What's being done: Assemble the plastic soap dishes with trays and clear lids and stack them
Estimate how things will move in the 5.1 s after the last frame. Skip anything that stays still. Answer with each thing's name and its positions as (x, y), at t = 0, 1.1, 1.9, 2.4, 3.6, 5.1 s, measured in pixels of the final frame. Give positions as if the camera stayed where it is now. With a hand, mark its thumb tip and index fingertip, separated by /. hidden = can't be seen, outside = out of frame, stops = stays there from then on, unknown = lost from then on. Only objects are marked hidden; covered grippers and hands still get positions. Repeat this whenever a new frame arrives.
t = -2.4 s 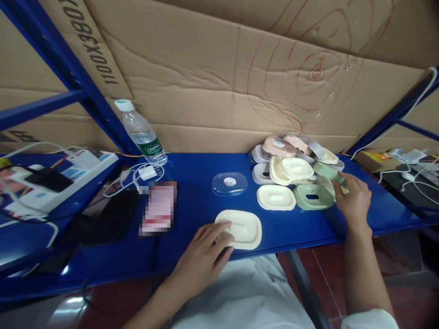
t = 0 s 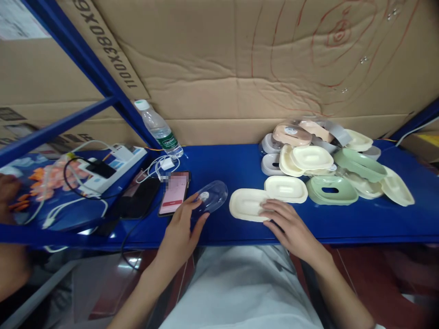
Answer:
cream plastic tray: (250, 205) (240, 210) (237, 205) (237, 208) (240, 224) hidden
clear plastic lid: (210, 197) (219, 177) (219, 177) (219, 177) (219, 177) (237, 185)
gray soap dish: (272, 164) (272, 164) (257, 168) (250, 174) (232, 209) (231, 220)
left hand: (203, 216)/(200, 204) (229, 225)/(232, 218) (224, 219)/(225, 216) (222, 222)/(223, 212) (227, 230)/(235, 221) (229, 236)/(230, 226)
right hand: (268, 223)/(260, 215) (269, 212)/(268, 195) (255, 179)/(245, 172) (246, 185)/(244, 180) (240, 206)/(230, 192) (244, 196)/(235, 179)

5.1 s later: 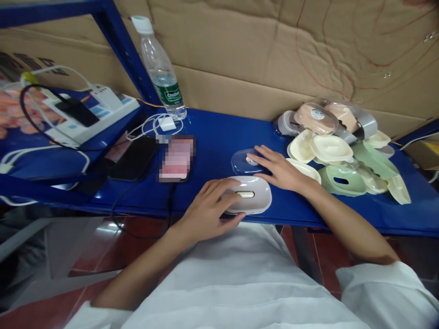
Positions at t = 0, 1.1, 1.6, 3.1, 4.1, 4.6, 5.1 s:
clear plastic lid: (248, 162) (239, 173) (238, 172) (223, 112) stops
gray soap dish: (246, 195) (240, 180) (238, 179) (223, 119) stops
cream plastic tray: (306, 172) (306, 172) (306, 172) (240, 172) (239, 172) (239, 172) (242, 177)
pink soap dish: (316, 120) (316, 120) (316, 120) (316, 120) (312, 119) (313, 117) (302, 122)
clear plastic lid: (317, 114) (317, 114) (317, 114) (317, 114) (295, 116) (274, 122) (274, 122)
left hand: (241, 211)/(243, 202) (233, 193)/(232, 169) (233, 192)/(230, 168) (236, 200)/(244, 188) stops
right hand: (255, 174)/(248, 154) (250, 195)/(238, 168) (247, 193)/(236, 170) (294, 139)/(293, 126) (291, 144)/(293, 131) (292, 143)/(293, 130) (306, 131)/(303, 124)

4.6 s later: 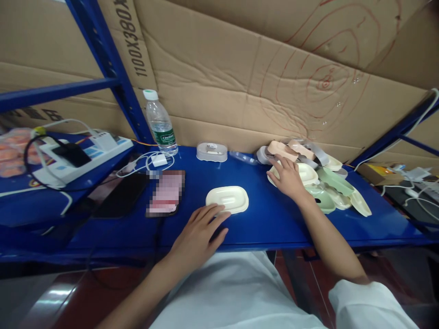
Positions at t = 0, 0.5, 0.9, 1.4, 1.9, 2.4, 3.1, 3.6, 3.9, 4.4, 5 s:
cream plastic tray: (227, 200) (230, 205) (230, 206) (232, 216) hidden hidden hidden hidden hidden hidden hidden
pink soap dish: (283, 151) (275, 154) (252, 168) (228, 199) (230, 203) (229, 206) (225, 207) (223, 207) (223, 207) (238, 164) (237, 158)
clear plastic lid: (244, 157) (244, 157) (244, 157) (244, 157) (244, 157) (244, 169) (227, 193) (221, 201) (221, 200) (237, 159) (237, 153)
cream plastic tray: (307, 174) (307, 174) (307, 174) (307, 174) (307, 174) (307, 174) (307, 174) (307, 174) (307, 174) (307, 174) (273, 195)
left hand: (224, 227)/(231, 215) (225, 228)/(231, 217) (219, 222)/(225, 205) (218, 219)/(223, 207) (219, 220)/(223, 200) (220, 220)/(223, 210) (221, 220)/(215, 193) (220, 221)/(215, 207) (219, 219)/(214, 200) (219, 221)/(221, 205) (221, 223)/(224, 210)
right hand: (270, 171)/(269, 161) (279, 161)/(276, 155) (258, 181)/(253, 173) (239, 215)/(231, 204) (235, 225)/(223, 213) (245, 186)/(244, 173) (248, 182)/(243, 176) (239, 217)/(223, 203) (236, 220)/(223, 198) (246, 170)/(243, 157) (261, 194)/(262, 191)

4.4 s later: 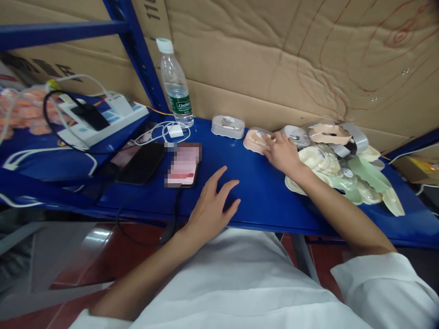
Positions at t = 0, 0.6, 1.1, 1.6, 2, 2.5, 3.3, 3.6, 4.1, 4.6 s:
cream plastic tray: (296, 186) (294, 180) (253, 195) (253, 194) (239, 190) hidden hidden hidden hidden hidden
gray soap dish: (296, 136) (296, 136) (296, 136) (290, 137) (252, 177) (242, 182) (247, 184) (247, 183) (244, 183) (243, 182)
clear plastic lid: hidden hidden hidden hidden hidden (293, 149) (292, 155) (274, 159) (250, 171) (245, 175)
left hand: (235, 199)/(238, 183) (237, 201)/(241, 189) (244, 211)/(248, 195) (243, 209)/(247, 190) (238, 200)/(230, 166) (237, 199)/(234, 178) (237, 199)/(237, 185) (237, 199)/(236, 181) (235, 198)/(221, 164) (234, 197)/(224, 165)
right hand: (266, 150)/(263, 135) (281, 177)/(281, 174) (303, 155)/(303, 144) (287, 141)/(283, 136) (253, 191)/(241, 180) (245, 199)/(231, 189) (287, 161)/(290, 148) (271, 169)/(268, 155) (258, 185)/(250, 163) (253, 200)/(238, 179)

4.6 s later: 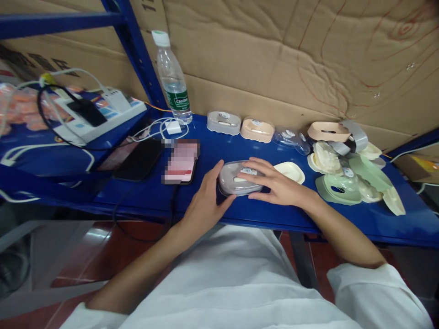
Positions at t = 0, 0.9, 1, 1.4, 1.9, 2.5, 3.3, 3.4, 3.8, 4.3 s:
gray soap dish: (241, 180) (225, 119) (226, 114) stops
clear plastic lid: (244, 173) (226, 113) (228, 107) stops
cream plastic tray: (289, 174) (289, 174) (289, 174) (289, 174) (289, 174) (283, 178) (250, 185) (249, 185) (244, 198) (256, 200)
green soap dish: (339, 189) (339, 189) (339, 189) (339, 189) (339, 189) (334, 199) (292, 189) (294, 188) (244, 183) (248, 184)
left hand: (232, 195)/(222, 162) (228, 194)/(231, 175) (229, 195)/(233, 177) (239, 208)/(249, 189) (242, 214)/(254, 193) (268, 219)/(278, 197) (232, 199)/(243, 184) (232, 198)/(240, 182) (231, 198)/(242, 182) (233, 200)/(242, 189)
right hand: (251, 198)/(236, 177) (237, 132)/(236, 106) (256, 146)/(252, 133) (271, 162)/(261, 159) (286, 150)/(292, 139) (325, 216)/(326, 203) (286, 197)/(290, 182) (293, 202)/(295, 190) (248, 203)/(241, 192) (271, 174)/(263, 162)

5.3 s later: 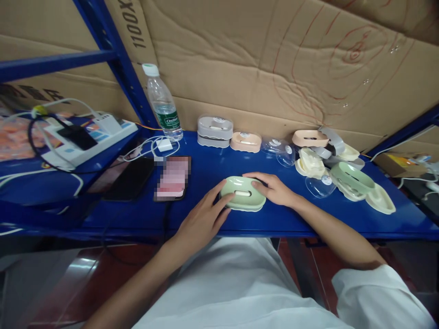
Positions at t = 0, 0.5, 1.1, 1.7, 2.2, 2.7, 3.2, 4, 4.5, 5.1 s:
green soap dish: (243, 193) (242, 194) (236, 193) (237, 200) (238, 196) (253, 137) (250, 133) stops
clear plastic lid: (286, 154) (283, 156) (260, 170) (238, 192) (238, 189) (254, 131) (250, 127) stops
pink soap dish: (310, 138) (310, 138) (310, 138) (310, 138) (310, 138) (310, 138) (310, 138) (269, 148) (235, 186) (234, 187)
left hand: (229, 209)/(236, 195) (229, 211)/(235, 197) (225, 207)/(228, 186) (228, 212)/(231, 186) (227, 210)/(230, 186) (225, 209)/(229, 187) (227, 211)/(232, 194) (227, 211)/(230, 186) (230, 212)/(233, 200) (228, 210)/(228, 202)
right hand: (251, 181)/(241, 176) (275, 160)/(287, 149) (260, 186)/(255, 165) (242, 216)/(228, 191) (242, 213)/(231, 187) (252, 147)/(253, 127) (258, 137)/(264, 118) (263, 156)/(266, 147) (278, 161)/(279, 160) (301, 159)/(305, 159)

